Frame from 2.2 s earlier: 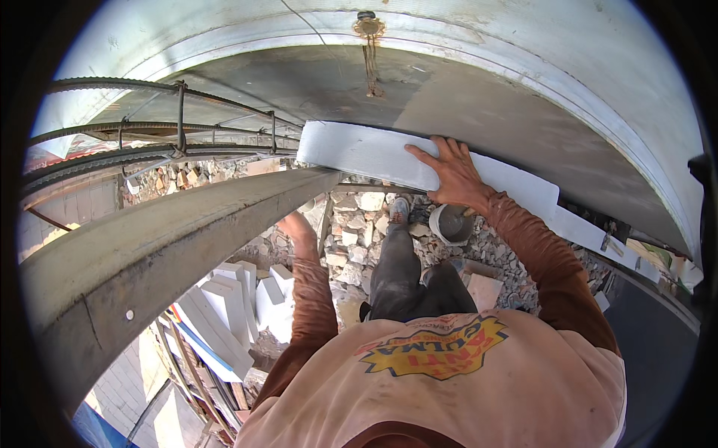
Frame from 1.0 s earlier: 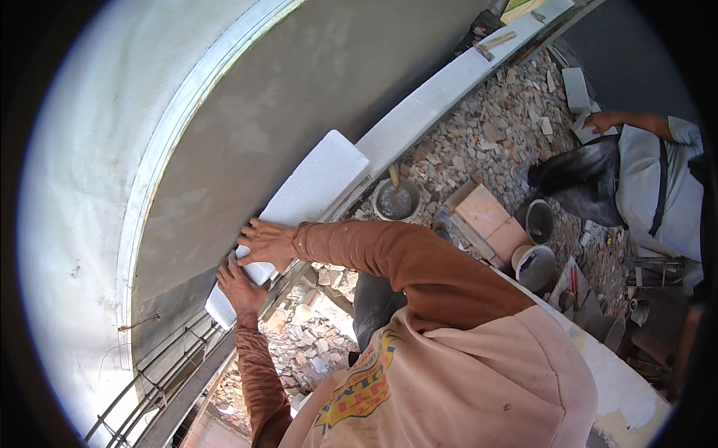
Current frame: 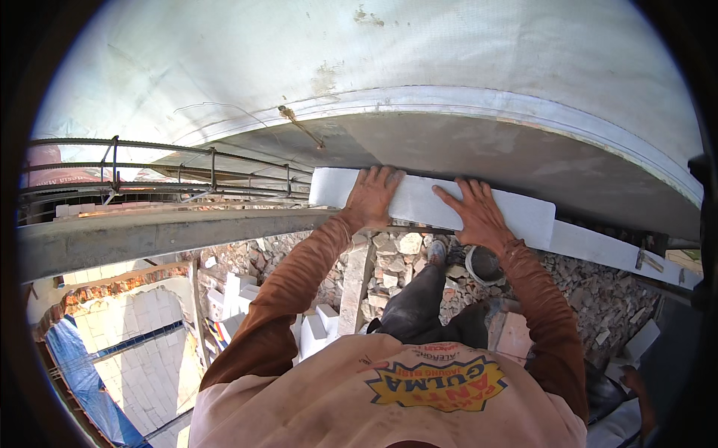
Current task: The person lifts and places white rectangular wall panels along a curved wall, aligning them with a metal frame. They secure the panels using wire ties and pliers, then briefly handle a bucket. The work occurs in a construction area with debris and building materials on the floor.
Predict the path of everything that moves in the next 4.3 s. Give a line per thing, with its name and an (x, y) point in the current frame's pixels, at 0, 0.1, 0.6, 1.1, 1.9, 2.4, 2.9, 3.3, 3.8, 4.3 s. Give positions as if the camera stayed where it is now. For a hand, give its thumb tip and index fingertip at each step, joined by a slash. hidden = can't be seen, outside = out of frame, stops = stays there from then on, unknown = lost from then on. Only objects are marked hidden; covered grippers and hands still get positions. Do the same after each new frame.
white rectangular concrete block: (424, 202) (425, 201) (444, 200) (423, 210) (423, 207) (424, 216) (426, 217) (416, 206) (416, 197) (417, 194)
left hand: (385, 218)/(400, 171) (385, 216)/(398, 170) (379, 215)/(390, 165) (385, 224)/(398, 180) (396, 222)/(408, 184) (394, 226)/(403, 198) (398, 226)/(405, 195) (413, 251)/(417, 248) (401, 222)/(418, 213) (377, 208)/(380, 195)
right hand: (465, 228)/(438, 187) (463, 230)/(436, 188) (450, 224)/(433, 188) (453, 235)/(432, 198) (461, 237)/(439, 199) (463, 239)/(445, 203) (464, 240)/(443, 207) (464, 231)/(440, 196) stops

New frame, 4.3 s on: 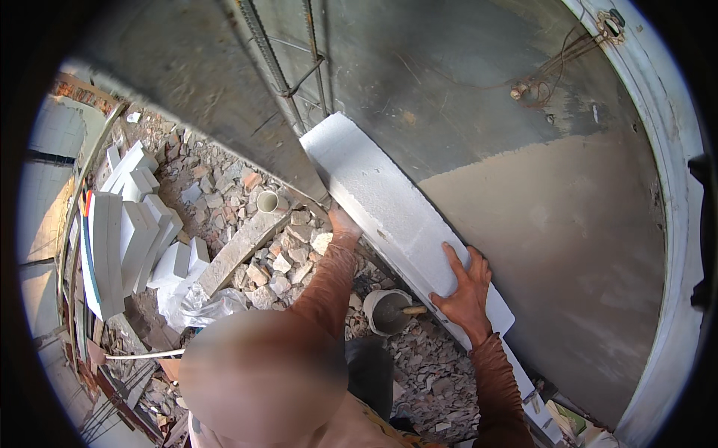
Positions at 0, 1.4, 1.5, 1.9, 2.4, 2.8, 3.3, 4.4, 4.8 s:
white rectangular concrete block: (402, 218) (394, 218) (393, 219) (402, 221) (401, 223) (399, 230) (423, 261) (401, 237) (409, 243)
left hand: (338, 193)/(352, 183) (342, 208)/(356, 198) (346, 215)/(358, 212) (342, 230)/(357, 231) (396, 229)/(368, 225) (388, 226)/(364, 227) (372, 236)/(345, 226) (405, 280)/(450, 258) (398, 275)/(456, 261)
right hand: (436, 296)/(445, 246) (435, 294)/(439, 248) (434, 293)/(436, 248) (432, 292)/(433, 246) (428, 289)/(432, 245) (424, 276)/(429, 241) (465, 318)/(489, 287) (447, 323)/(465, 280) (457, 326)/(466, 280)

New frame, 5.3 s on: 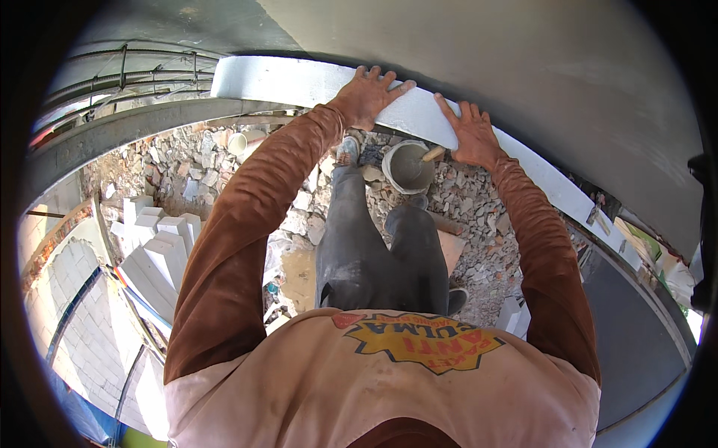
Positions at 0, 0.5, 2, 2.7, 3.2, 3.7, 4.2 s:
white rectangular concrete block: (342, 90) (346, 95) (333, 67) (336, 60) (336, 62) (344, 68) (343, 71)
left hand: (365, 128)/(413, 82) (366, 169)/(361, 128) (454, 72)/(439, 74) (451, 61)/(436, 63) (452, 63)/(438, 63) (455, 66)/(441, 65) (456, 71)/(443, 69)
right hand: (462, 153)/(440, 96) (476, 196)/(498, 170) (412, 135)/(403, 123) (429, 141)/(407, 124) (426, 140)/(412, 127) (434, 140)/(422, 132) (432, 135)/(420, 131)

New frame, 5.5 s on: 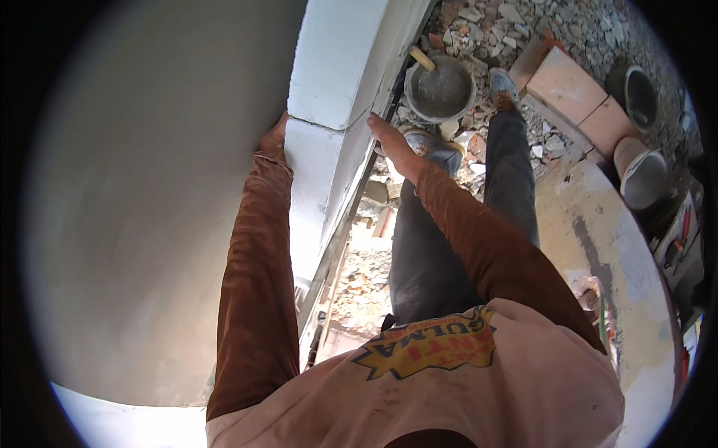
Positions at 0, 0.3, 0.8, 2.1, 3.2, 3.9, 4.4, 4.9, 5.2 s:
white rectangular concrete block: (316, 188) (331, 157) (301, 242) (305, 226) (309, 195) (320, 218) (321, 226) (310, 229) (310, 211)
left hand: (290, 95)/(298, 93) (297, 87)/(308, 83) (368, 234)/(352, 216) (371, 251)/(369, 243) (307, 226)/(307, 209) (307, 230)/(303, 215) (305, 238)/(302, 223) (327, 229)/(324, 221) (387, 219)/(389, 209)
right hand: (368, 121)/(373, 115) (454, 154)/(458, 159) (399, 170)/(394, 159) (289, 214)/(278, 197) (278, 176)/(270, 163) (316, 242)/(290, 233) (322, 254)/(279, 251) (306, 252)/(275, 244) (298, 243)/(277, 232)

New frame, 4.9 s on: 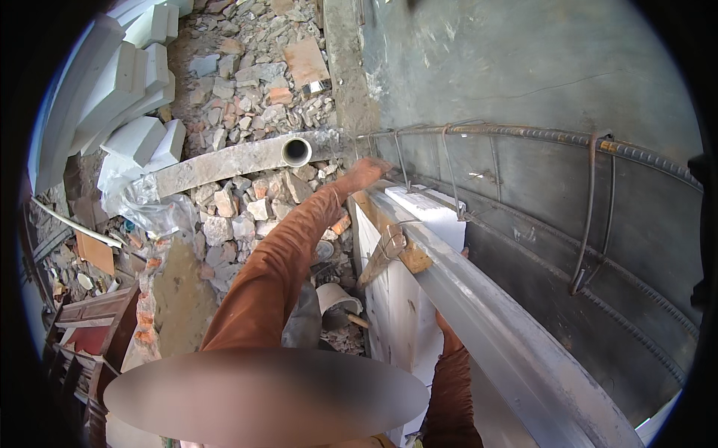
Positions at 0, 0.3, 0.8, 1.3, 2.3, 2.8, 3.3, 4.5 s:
left hand: (386, 169)/(390, 169) (311, 213)/(314, 212) (379, 323)/(383, 308) (410, 331)/(428, 315) (404, 361)/(422, 362) (400, 359)/(414, 356) (336, 307)/(337, 294) (288, 224)/(281, 221)
right hand: (429, 284)/(470, 260) (438, 278)/(464, 259) (394, 379)/(400, 373) (316, 412)/(314, 410) (250, 390)/(247, 384) (290, 396)/(287, 391) (318, 406)/(312, 400) (362, 408)/(358, 405)

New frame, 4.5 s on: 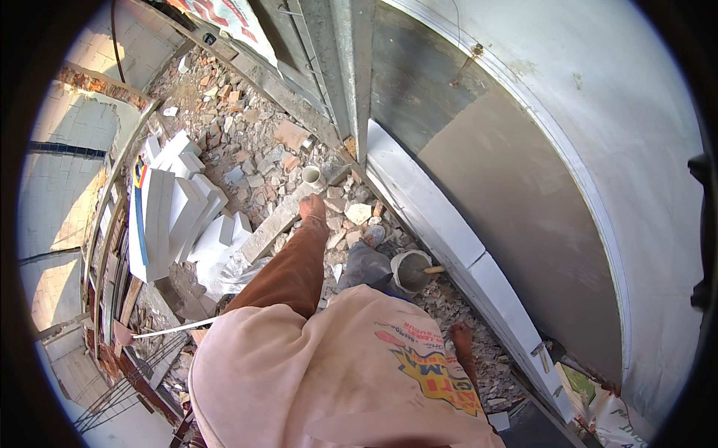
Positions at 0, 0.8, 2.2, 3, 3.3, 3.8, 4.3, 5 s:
thin guide string: hidden hidden hidden (356, 220) (356, 216) (347, 220) (300, 215) (347, 218)
left hand: (313, 194)/(313, 200) (355, 173)/(349, 168) (317, 203)/(312, 201) (340, 225)/(335, 222) (340, 226)/(335, 226) (331, 232)/(327, 235) (297, 231)/(294, 237) (323, 240)/(319, 241)
right hand: (455, 325)/(451, 325) (465, 301)/(463, 302) (426, 265)/(424, 266) (378, 179)/(380, 186) (375, 178)/(378, 185) (368, 187)/(368, 193) (305, 189)/(307, 190) (378, 176)/(374, 182)

